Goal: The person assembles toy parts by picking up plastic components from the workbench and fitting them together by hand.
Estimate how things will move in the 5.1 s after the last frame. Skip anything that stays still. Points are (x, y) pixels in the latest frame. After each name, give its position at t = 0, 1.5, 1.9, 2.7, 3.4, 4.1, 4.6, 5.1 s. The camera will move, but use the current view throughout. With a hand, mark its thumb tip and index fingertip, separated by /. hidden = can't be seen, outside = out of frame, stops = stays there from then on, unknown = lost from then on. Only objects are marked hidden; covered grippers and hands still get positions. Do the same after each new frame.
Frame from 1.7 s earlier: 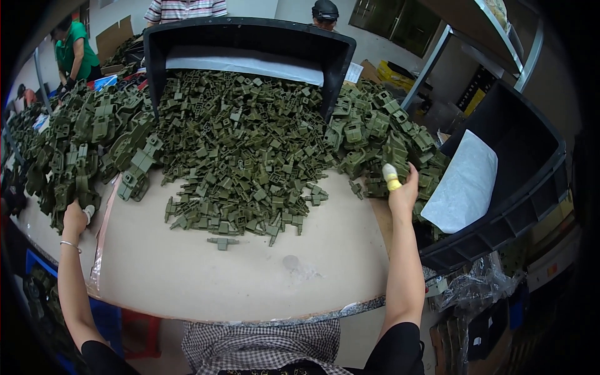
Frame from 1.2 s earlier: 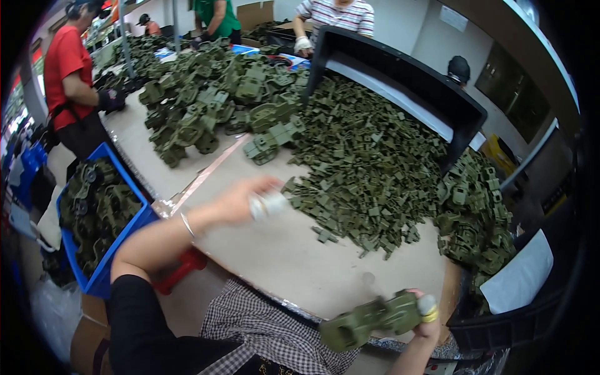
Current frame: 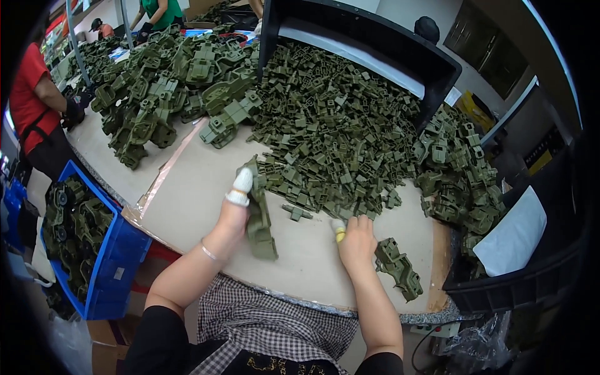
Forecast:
green toy jeep body half: (258, 214) (295, 330) (302, 329) (307, 280) (267, 227) (344, 297) (344, 288) (271, 270)
small green plastic insert: (345, 215) (318, 324) (319, 325) (335, 269) hidden hidden hidden hidden
small green plastic insert: hidden hidden hidden hidden (323, 240) (332, 310) (330, 306) hidden
left hand: (246, 175)/(262, 178) (294, 324)/(302, 311) (300, 336)/(306, 320) (278, 288)/(292, 275) (234, 241)/(264, 242) (306, 318)/(317, 279) (314, 310)/(320, 272) (258, 250)/(289, 245)
right hand: (346, 232)/(354, 226) (318, 327)/(323, 318) (316, 326)/(321, 317) (337, 277)/(335, 268) (335, 259)/(334, 245) (310, 303)/(309, 292) (308, 298)/(312, 286) (384, 291)/(406, 266)

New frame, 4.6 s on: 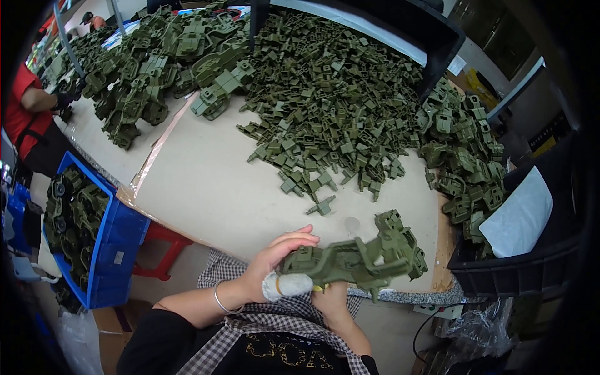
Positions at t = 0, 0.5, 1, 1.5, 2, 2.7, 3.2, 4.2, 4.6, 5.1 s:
green toy jeep body half: (341, 263) (276, 247) (298, 249) (291, 246) (308, 272) (304, 257) (275, 247) (319, 259) (319, 254) (303, 237)
green toy jeep body half: (401, 240) (401, 240) (330, 242) (305, 247) (324, 263) (321, 255) (286, 243) (323, 248) (327, 242) (305, 228)
left hand: (308, 288)/(315, 245) (247, 222)/(283, 216) (261, 225)/(294, 206) (277, 227)/(298, 211) (306, 240)/(321, 226) (306, 257)/(313, 231) (251, 213)/(280, 201) (308, 250)/(319, 233) (313, 240)/(322, 219) (269, 232)/(281, 203)
right hand: (306, 274)/(309, 260) (386, 267)/(409, 240) (315, 282)/(356, 249) (285, 285)/(322, 252) (317, 265)/(351, 223) (314, 260)/(341, 224) (323, 260)/(344, 220) (328, 266)/(339, 235) (333, 257)/(336, 227) (322, 248)/(332, 219)

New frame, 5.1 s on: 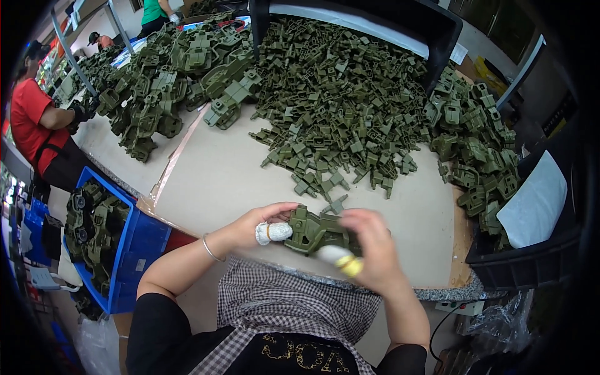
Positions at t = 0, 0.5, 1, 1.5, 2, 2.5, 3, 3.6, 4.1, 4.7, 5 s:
green toy jeep body half: (317, 236) (335, 236) (316, 240) (162, 102) (181, 102) stops
green toy jeep body half: (321, 228) (341, 230) (324, 231) (171, 102) (191, 101) stops
green toy jeep body half: hidden hidden hidden hidden (482, 162) (339, 217) (342, 267) (254, 246) (262, 265) (286, 277) (303, 297)
green toy jeep body half: hidden hidden hidden hidden (489, 166) (353, 222) (361, 267) (426, 239) (414, 231) stops
small green plastic insert: hidden hidden hidden hidden hidden hidden hidden hidden (336, 213) (314, 271) hidden
left hand: (287, 234)/(299, 205) (293, 250)/(306, 216) (294, 247)/(304, 211) (172, 122)/(154, 113) (185, 142)/(167, 126) (280, 204)/(305, 193) (342, 284)/(346, 239) (243, 219)/(262, 215) (243, 231)/(283, 244) (294, 268)/(307, 244) (302, 309)/(322, 265)
right hand: (337, 247)/(346, 218) (316, 243)/(318, 213) (319, 254)/(325, 214) (407, 228)/(429, 201) (466, 161)/(489, 142) (339, 277)/(342, 246) (343, 274)/(371, 242) (410, 233)/(429, 206) (352, 224)/(345, 208) (325, 278)/(317, 266) (341, 289)/(341, 271)

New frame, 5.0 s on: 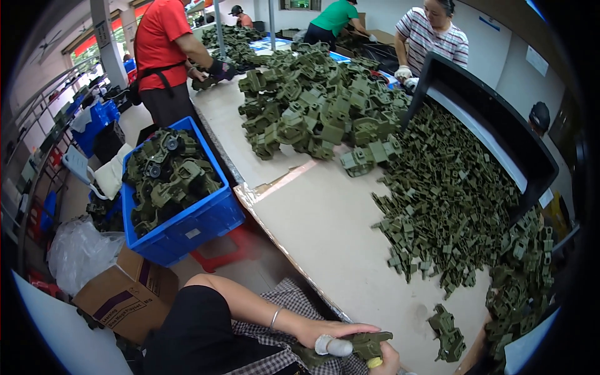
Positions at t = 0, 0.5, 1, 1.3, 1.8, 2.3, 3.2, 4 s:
green toy jeep body half: (349, 347) (358, 357) (350, 345) (388, 322) (364, 258) (399, 334) (389, 305) (379, 292)
green toy jeep body half: (447, 334) (447, 334) (447, 334) (447, 334) (447, 334) (447, 334) (447, 334) (410, 320)
small green plastic insert: hidden hidden hidden hidden (415, 288) (378, 348) hidden hidden
left hand: (345, 356)/(378, 328) (346, 366)/(349, 360) (344, 355)/(352, 343) (353, 321)/(366, 310) (334, 268)/(350, 277) (362, 342)/(385, 307) (369, 304)/(383, 290) (367, 278)/(390, 280)
right hand: (367, 354)/(375, 340) (364, 364)/(373, 345) (365, 350)/(370, 340) (399, 335)/(403, 322) (404, 310)/(411, 300) (359, 335)/(367, 323) (355, 335)/(363, 327) (375, 348)/(417, 336)

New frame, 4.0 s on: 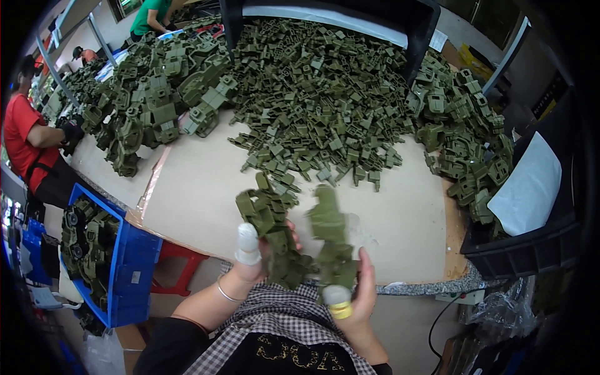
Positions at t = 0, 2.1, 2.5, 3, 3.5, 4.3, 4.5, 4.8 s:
green toy jeep body half: (276, 232) (294, 226) (265, 239) (302, 247) (307, 242) (319, 242) stops
green toy jeep body half: (333, 242) (313, 226) (271, 230) (306, 237) (309, 237) (319, 230) stops
left hand: (245, 230)/(287, 212) (297, 228)/(304, 214) (268, 231)/(283, 212) (292, 249)/(295, 219) (328, 242)/(331, 229) (305, 235)/(308, 212) (308, 236)/(310, 212) (310, 235)/(309, 214)
right hand: (320, 287)/(359, 251) (298, 268)/(327, 236) (298, 281)/(333, 236) (322, 260)/(325, 222) (334, 255)/(346, 219) (331, 240)/(338, 202) (328, 239)/(323, 210) (326, 243)/(323, 205)

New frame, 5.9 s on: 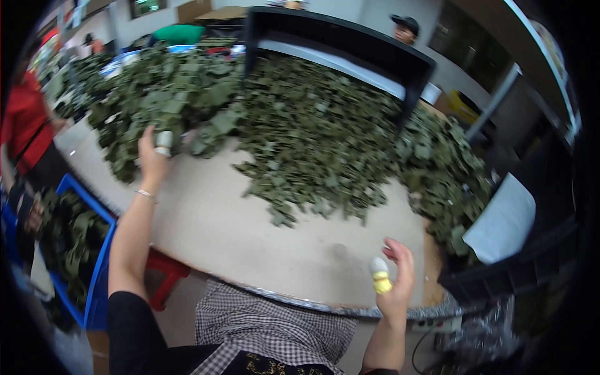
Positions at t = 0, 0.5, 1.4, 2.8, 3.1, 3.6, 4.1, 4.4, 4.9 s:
green toy jeep body half: (165, 131) (166, 92) hidden hidden hidden hidden hidden hidden hidden
green toy jeep body half: (173, 130) (175, 92) hidden hidden hidden hidden hidden hidden hidden
green toy jeep body half: hidden (430, 195) (351, 262) (273, 292) (285, 291) (212, 242) (244, 272) (254, 279) (273, 308)
green toy jeep body half: hidden (440, 197) (371, 264) (285, 299) (299, 295) (410, 259) (382, 265) stops
small green plastic insert: hidden hidden hidden hidden hidden hidden (323, 211) (287, 264) (298, 301)
left hand: (163, 138)/(153, 124) (176, 109)/(157, 99) (353, 294)/(358, 238) (288, 267)/(315, 265) (290, 281)/(297, 255) (192, 202)/(222, 205) (224, 231)/(263, 247) (247, 246)/(274, 260) (288, 302)/(292, 266)
right hand: (376, 265)/(390, 242) (429, 210)/(433, 195) (383, 250)/(387, 213) (317, 286)/(327, 243) (310, 278)/(321, 247) (406, 246)/(421, 217) (331, 224)/(333, 212) (308, 276)/(302, 261) (313, 306)/(304, 288)

